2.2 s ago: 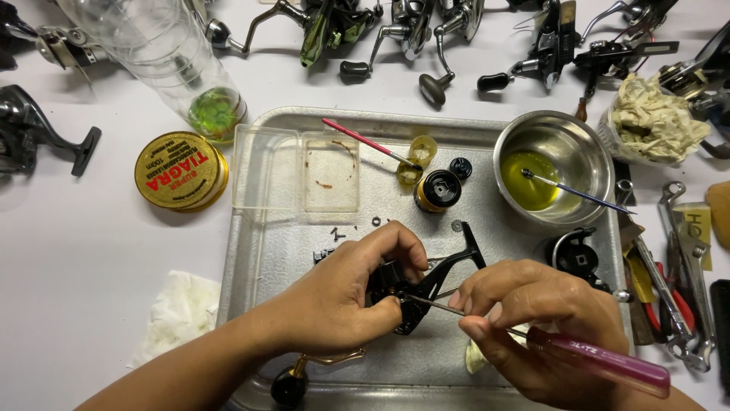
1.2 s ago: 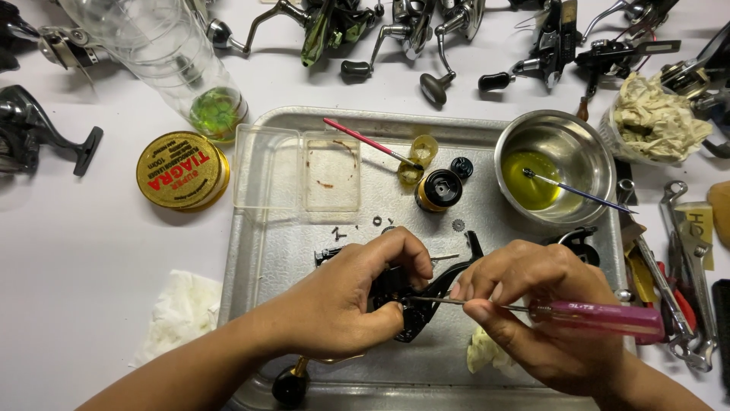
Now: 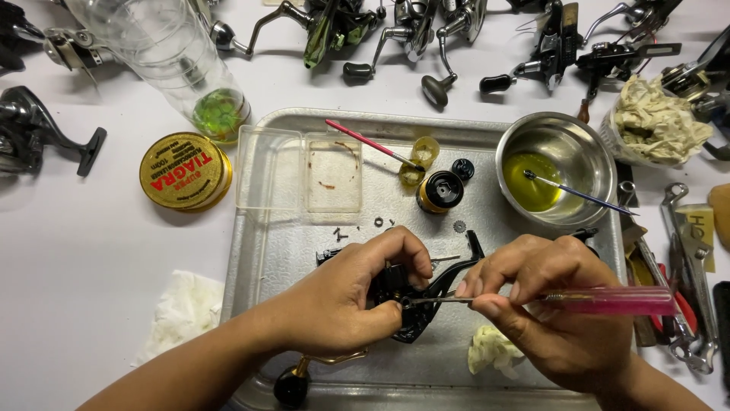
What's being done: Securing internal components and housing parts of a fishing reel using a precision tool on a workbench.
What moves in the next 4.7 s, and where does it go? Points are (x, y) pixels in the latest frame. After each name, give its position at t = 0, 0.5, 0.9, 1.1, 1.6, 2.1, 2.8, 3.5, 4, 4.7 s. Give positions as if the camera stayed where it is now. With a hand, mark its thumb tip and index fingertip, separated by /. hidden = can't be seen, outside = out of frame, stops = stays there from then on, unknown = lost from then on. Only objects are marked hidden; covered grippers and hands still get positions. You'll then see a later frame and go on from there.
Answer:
pink-handled screwdriver: (545, 300) (534, 301) (525, 295) (524, 295) (519, 287) (520, 280) (536, 301) (534, 277) (534, 288) (541, 313)
right hand: (481, 305)/(518, 297) (469, 311)/(509, 301) (467, 307)/(507, 293) (466, 309)/(505, 293) (466, 304)/(502, 288) (468, 296)/(504, 280) (471, 309)/(512, 298) (479, 292)/(520, 278) (477, 299)/(512, 289) (473, 314)/(512, 311)

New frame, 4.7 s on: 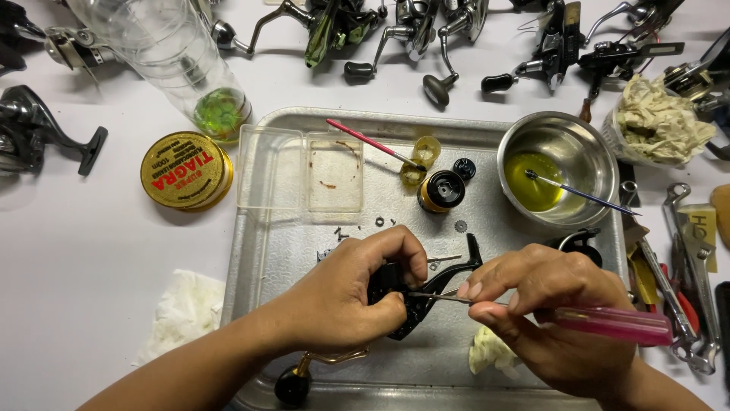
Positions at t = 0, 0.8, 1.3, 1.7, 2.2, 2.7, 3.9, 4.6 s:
black fishing reel body: (413, 296) (410, 295) (420, 296) (419, 296) (417, 295) (415, 293) (414, 270) (417, 264)
pink-handled screwdriver: (543, 313) (543, 314) (558, 290) (545, 282) (541, 285) (539, 286) (618, 271) (589, 293)
left hand: (392, 300)/(415, 280) (392, 298)/(412, 279) (401, 279)/(423, 271) (402, 276)/(421, 270) (406, 286)/(419, 270) (407, 287)/(413, 267) (405, 263)/(396, 236) (407, 264)/(438, 240)
right hand: (474, 314)/(514, 311) (473, 314)/(509, 313) (496, 292)/(541, 284) (492, 288)/(532, 280) (488, 288)/(527, 283) (481, 291)/(518, 283) (563, 261)/(607, 253) (517, 285)/(562, 286)

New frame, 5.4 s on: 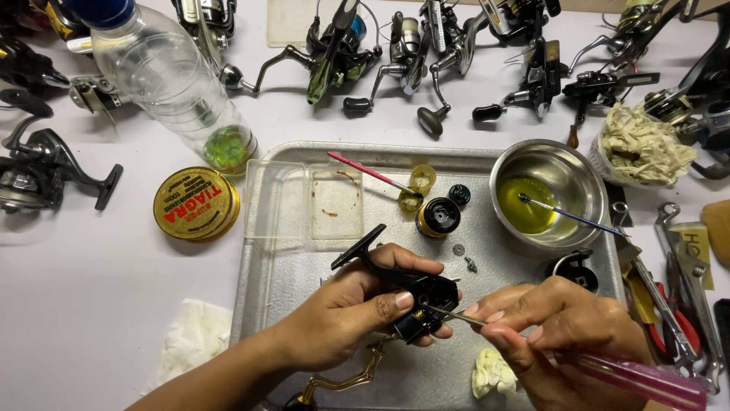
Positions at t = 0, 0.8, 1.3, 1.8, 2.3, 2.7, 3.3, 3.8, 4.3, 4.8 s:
black fishing reel body: (420, 297) (405, 292) (400, 297) (393, 295) (396, 295) (397, 295) (396, 293) (401, 292) (410, 294) (396, 283)
pink-handled screwdriver: (565, 355) (558, 309) (541, 308) (539, 308) (537, 308) (536, 308) (546, 304) (550, 303) (573, 294) (626, 277)
small metal ring bearing: (422, 301) (406, 297) (400, 304) hidden hidden hidden hidden (399, 296) (398, 293) (395, 289)
left hand: (407, 299)/(436, 273) (399, 299)/(401, 283) (399, 302)/(389, 285) (395, 296)/(388, 284) (397, 297)/(392, 285) (401, 292)/(398, 285) (397, 288)/(393, 275) (395, 283)/(394, 272) (410, 281)/(403, 284) (428, 327)/(396, 266)
right hand: (497, 330)/(534, 336) (495, 306)/(541, 303) (484, 311)/(525, 302) (482, 311)/(524, 303) (482, 311)/(522, 303) (483, 312)/(523, 301) (492, 305)/(532, 299) (496, 302)/(535, 296) (538, 299)/(561, 283) (629, 282)/(579, 278)

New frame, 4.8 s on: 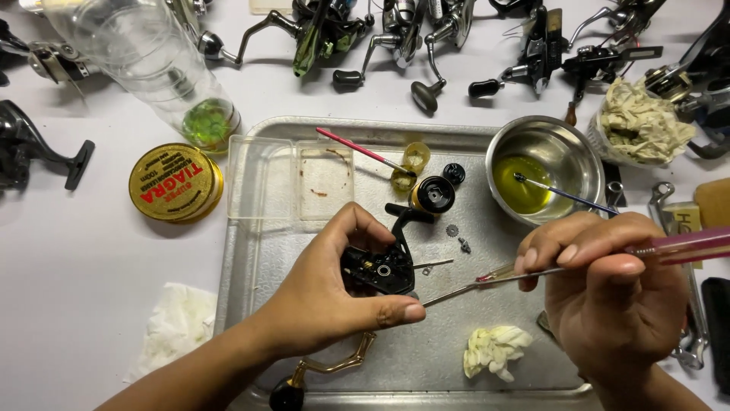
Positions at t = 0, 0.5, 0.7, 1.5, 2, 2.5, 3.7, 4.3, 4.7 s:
black fishing reel body: (386, 265) (424, 287) (418, 280) (412, 277) stops
pink-handled screwdriver: (625, 256) (600, 227) (598, 227) (519, 257) (501, 247) stops
small metal ring bearing: (384, 271) (396, 275) (400, 276) (414, 282) stops
left hand: (418, 310)/(386, 248) (421, 325)/(439, 273) (402, 318)/(405, 290) (405, 313)/(402, 285) (404, 317)/(399, 262) (404, 314)/(404, 252) stops
right hand: (630, 261)/(575, 257) (548, 240)/(555, 223) (545, 239)/(562, 227) (473, 275)/(496, 258) (462, 259)/(482, 254) (457, 260)/(480, 247) (457, 256)/(475, 252) (451, 260)/(465, 257) (451, 257)/(473, 253)

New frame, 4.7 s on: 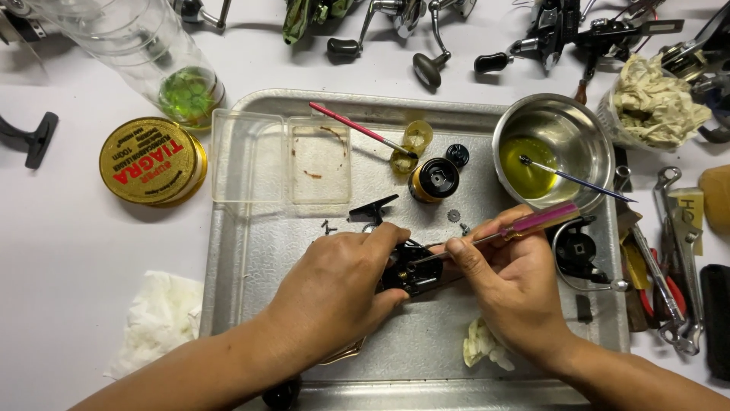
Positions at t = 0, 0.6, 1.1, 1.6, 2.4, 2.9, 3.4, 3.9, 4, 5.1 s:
black fishing reel body: (408, 263) (408, 264) (410, 265) (411, 263) (410, 266) (411, 265) (406, 263) (379, 220) (348, 205) (398, 291)
pink-handled screwdriver: (502, 233) (499, 233) (535, 241) (502, 239) (494, 224) (500, 217) (560, 208) (636, 192) (644, 192) (675, 181)
small metal ring bearing: (411, 265) (410, 264) (411, 266) (412, 266) (412, 266) (414, 264) (446, 255) (503, 228) (511, 222) (541, 200)
left hand: (403, 299)/(401, 242) (403, 298)/(400, 242) (404, 300)/(405, 252) (402, 297)/(405, 251) (404, 301)/(406, 252) (404, 300)/(406, 250) (401, 298)/(402, 245) (374, 273)/(370, 198) (342, 258)/(329, 176) (361, 308)/(372, 295)
right hand: (452, 243)/(475, 238) (449, 241)/(456, 247) (471, 250)/(511, 238) (450, 251)/(477, 241) (455, 240)/(477, 227) (462, 230)/(478, 228) (509, 222)/(528, 214) (589, 192)/(611, 184) (599, 189)/(619, 183) (637, 173)/(663, 173)

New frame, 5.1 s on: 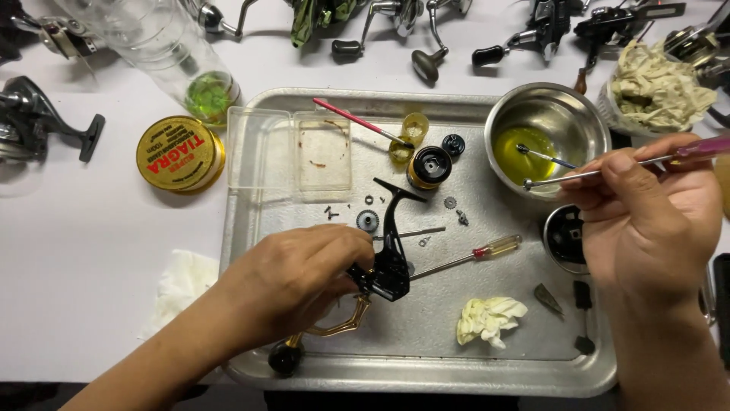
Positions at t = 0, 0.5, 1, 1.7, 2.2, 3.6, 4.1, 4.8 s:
black fishing reel body: (386, 265) (322, 265) (390, 249) (404, 238) stops
pink-handled screwdriver: (656, 160) (669, 158) (668, 159) (589, 187) (518, 217) (457, 240) (460, 240) (475, 231)
small metal ring bearing: (528, 184) (526, 185) (525, 186) (463, 236) hidden hidden hidden hidden
left hand: (353, 280)/(361, 267) (297, 297)/(300, 261) (360, 265)/(366, 244) (375, 256)/(388, 231) (390, 273)/(398, 232) (398, 274)/(387, 245) stops
right hand: (618, 154)/(644, 153) (617, 157)/(641, 154) (616, 155)/(639, 155) (532, 206)/(563, 192) (467, 234)/(496, 220) (417, 244)/(439, 238) (418, 244)/(441, 239) (434, 242)/(452, 229)

